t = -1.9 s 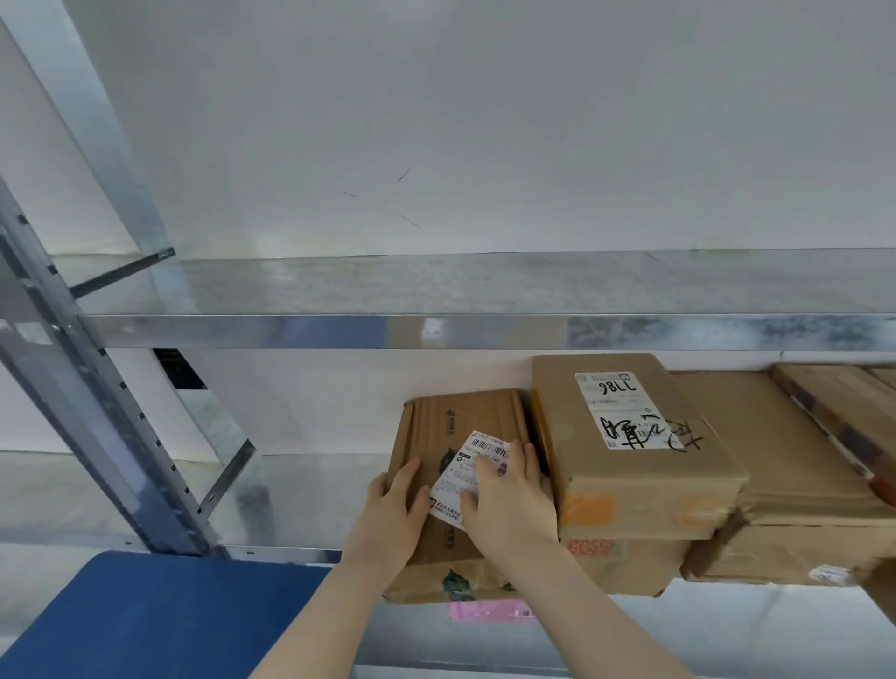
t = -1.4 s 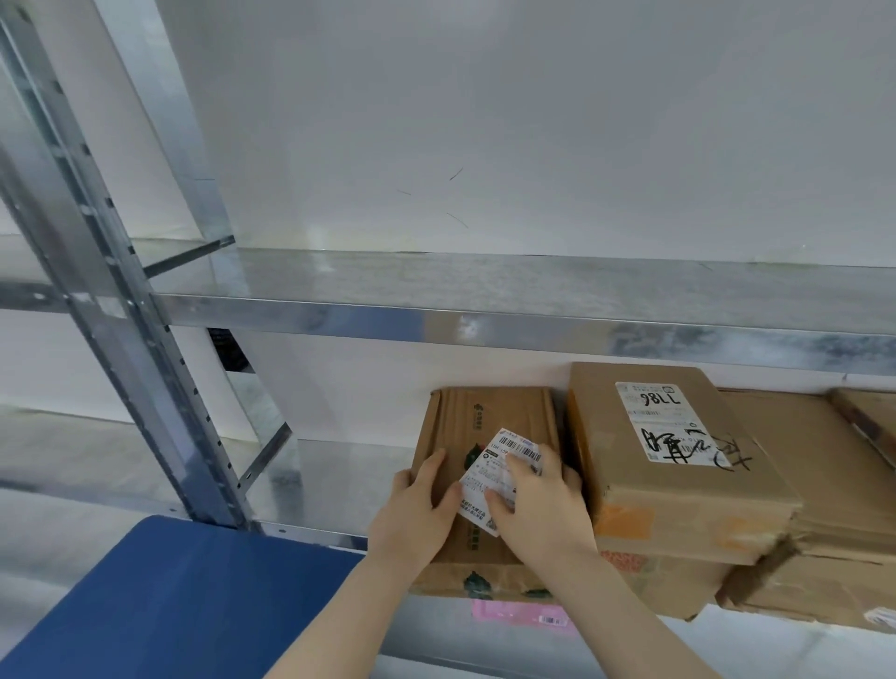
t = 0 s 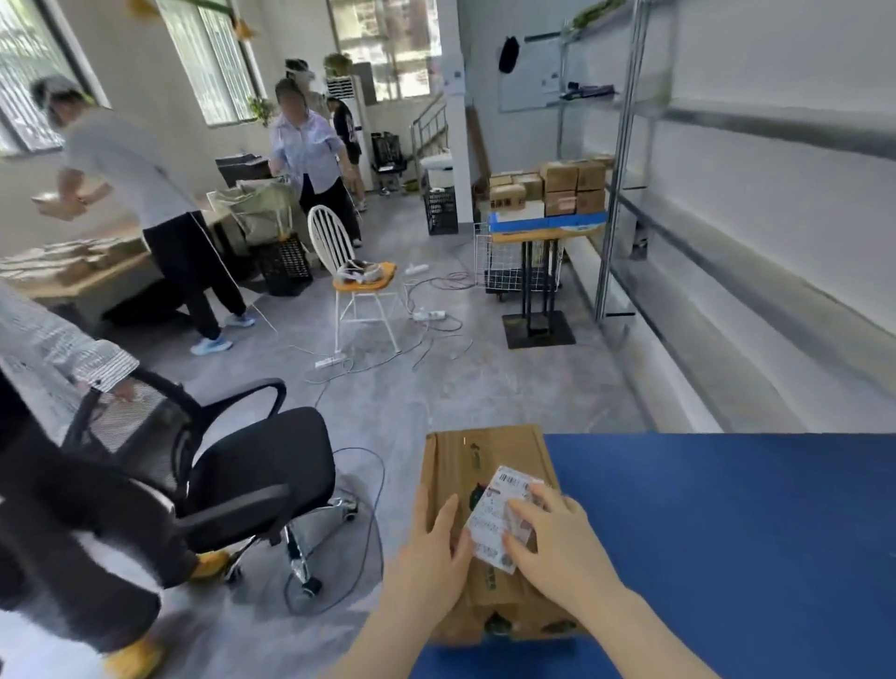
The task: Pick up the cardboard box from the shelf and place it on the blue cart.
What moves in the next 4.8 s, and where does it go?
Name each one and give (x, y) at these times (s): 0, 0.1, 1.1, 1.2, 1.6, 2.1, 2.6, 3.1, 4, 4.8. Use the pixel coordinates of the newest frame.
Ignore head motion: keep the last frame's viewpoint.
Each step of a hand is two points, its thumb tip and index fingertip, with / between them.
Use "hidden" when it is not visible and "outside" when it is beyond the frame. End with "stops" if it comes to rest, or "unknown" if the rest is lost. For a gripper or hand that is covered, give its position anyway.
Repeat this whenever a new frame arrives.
flat cardboard box with diagonal label and green print: (490, 529) (486, 521) (478, 484) stops
cardboard box with scribbled 7786 label and orange marks: hidden hidden hidden hidden hidden hidden hidden (743, 534) (617, 482) hidden
left hand: (469, 529)/(456, 492) (463, 524)/(453, 489) (793, 535)/(810, 462) outside unknown
right hand: (503, 530)/(505, 498) (496, 528)/(499, 493) outside outside unknown

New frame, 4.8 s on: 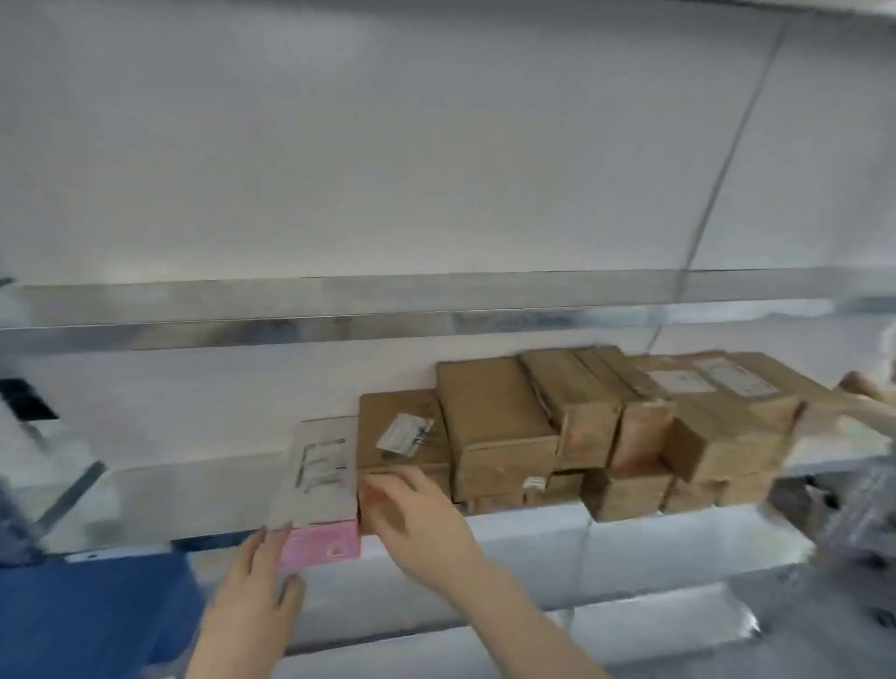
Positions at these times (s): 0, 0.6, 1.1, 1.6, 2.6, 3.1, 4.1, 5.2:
plain cardboard box with small corner sticker: (496, 423) (488, 425) (484, 427) (488, 421) (378, 435) outside outside hidden
small cardboard box with round red stamp: (571, 406) (571, 406) (571, 406) (571, 406) hidden hidden hidden (537, 419)
left hand: (294, 579)/(287, 520) (484, 436)/(474, 418) (478, 418)/(471, 399) (472, 407)/(469, 389) (335, 456)/(329, 425) outside outside (504, 450)/(505, 423)
right hand: (375, 510)/(367, 476) (547, 445)/(533, 418) (515, 428)/(513, 415) (518, 413)/(515, 402) (403, 442)/(392, 433) outside outside (585, 427)/(575, 402)

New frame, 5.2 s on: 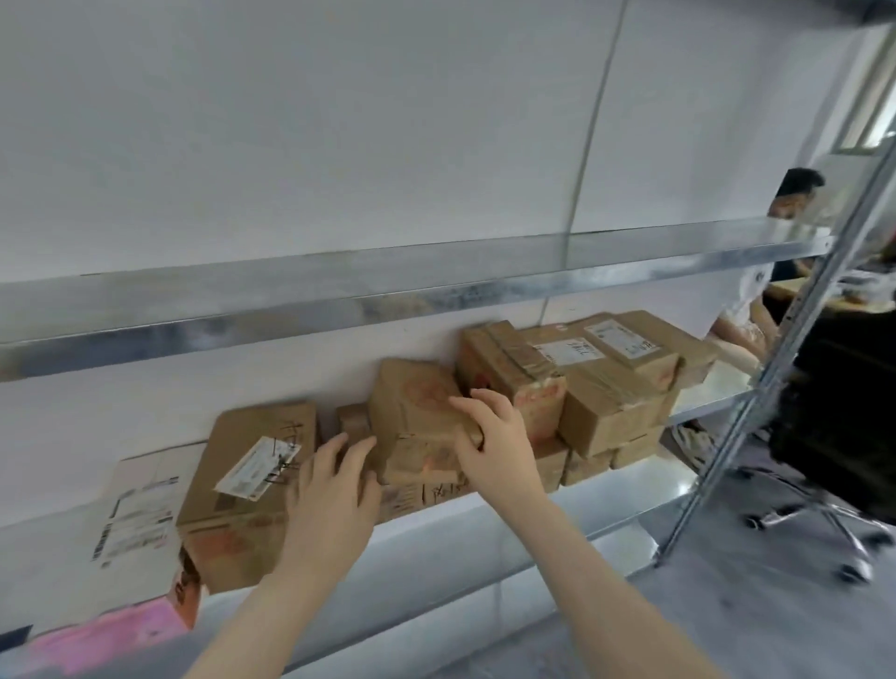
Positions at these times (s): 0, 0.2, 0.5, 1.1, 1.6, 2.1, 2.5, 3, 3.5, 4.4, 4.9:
small cardboard box with round red stamp: (419, 417) (429, 410) (425, 412) (425, 414) (423, 410) (390, 398) (94, 483) outside outside outside hidden
left hand: (367, 470)/(370, 435) (389, 420)/(389, 394) (396, 415)/(395, 397) (399, 414)/(401, 394) (403, 414)/(400, 396) (361, 403)/(360, 381) outside unknown
right hand: (459, 429)/(448, 399) (472, 410)/(461, 386) (448, 414)/(439, 393) (449, 411)/(444, 391) (446, 409)/(439, 391) (418, 390)/(407, 371) (143, 462)/(115, 437) outside outside outside (212, 517)/(196, 481)

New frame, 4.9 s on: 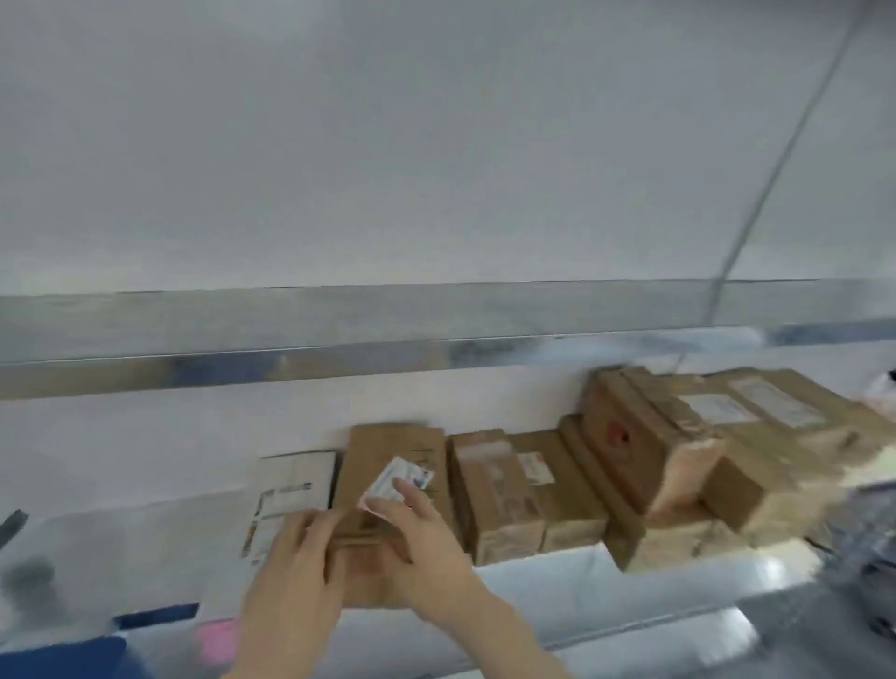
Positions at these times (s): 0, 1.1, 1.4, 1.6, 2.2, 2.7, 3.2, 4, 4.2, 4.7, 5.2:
narrow taped cardboard box with red lettering: (651, 437) (646, 437) (605, 443) (530, 461) (62, 655) outside outside outside outside hidden hidden
left hand: (331, 567)/(347, 526) (656, 422)/(650, 396) (617, 429)/(613, 396) (541, 454)/(535, 416) outside outside outside outside outside (367, 528)/(348, 501) (703, 472)/(696, 430)
right hand: (381, 539)/(365, 499) (684, 419)/(666, 397) (649, 427)/(630, 402) (578, 448)/(558, 423) (111, 634)/(49, 600) outside outside outside outside (450, 472)/(434, 455) (799, 451)/(784, 425)

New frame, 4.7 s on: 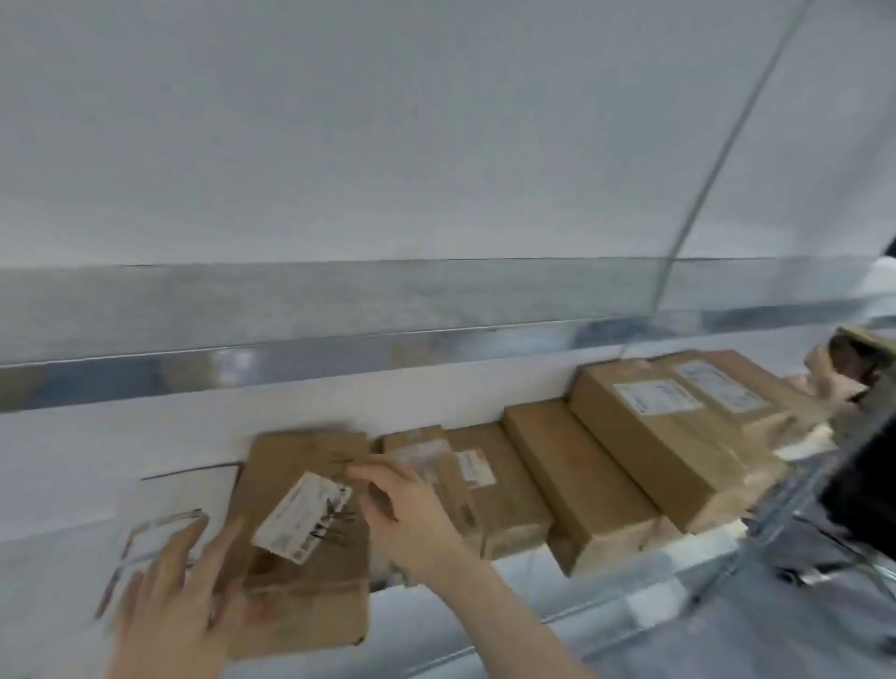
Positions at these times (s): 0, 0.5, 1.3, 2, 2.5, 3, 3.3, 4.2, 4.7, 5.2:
long taped cardboard box with 7786 label: (675, 441) (675, 441) (654, 436) (354, 653) hidden hidden hidden hidden hidden hidden
left hand: (245, 585)/(230, 543) (651, 474)/(644, 427) (641, 434)/(630, 405) outside/(304, 648) unknown
right hand: (364, 495)/(346, 474) (746, 443)/(731, 415) (689, 433)/(673, 404) (432, 638)/(384, 606) unknown

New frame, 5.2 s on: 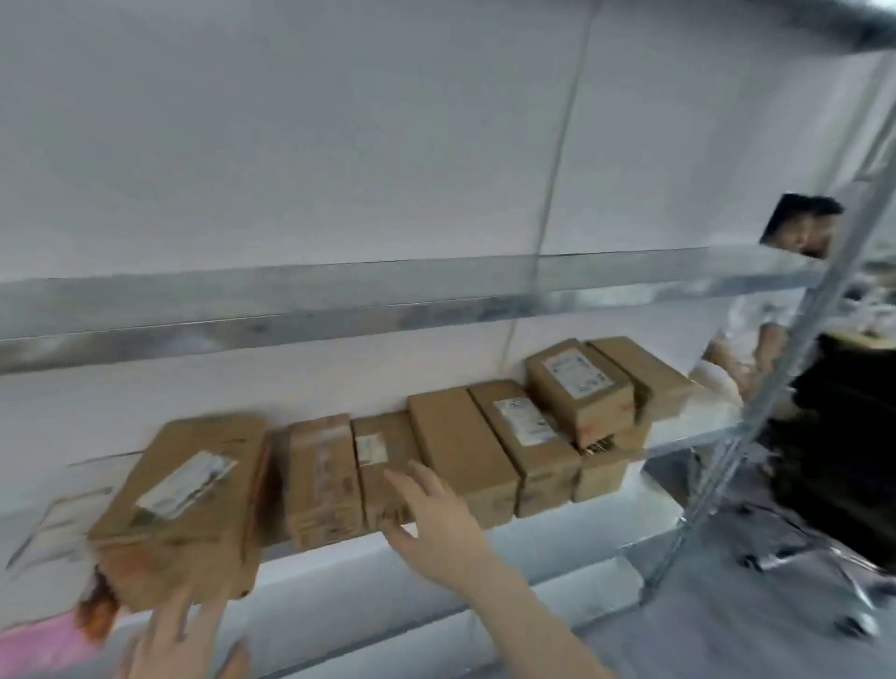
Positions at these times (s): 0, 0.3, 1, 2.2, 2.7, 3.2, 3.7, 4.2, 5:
small cardboard box with handwritten characters on label: (580, 391) (580, 391) (576, 391) outside outside outside outside hidden hidden
left hand: (273, 643)/(247, 613) (505, 502)/(497, 448) (573, 385)/(559, 371) outside unknown
right hand: (386, 518)/(386, 467) (614, 454)/(606, 421) (593, 381)/(581, 366) outside unknown

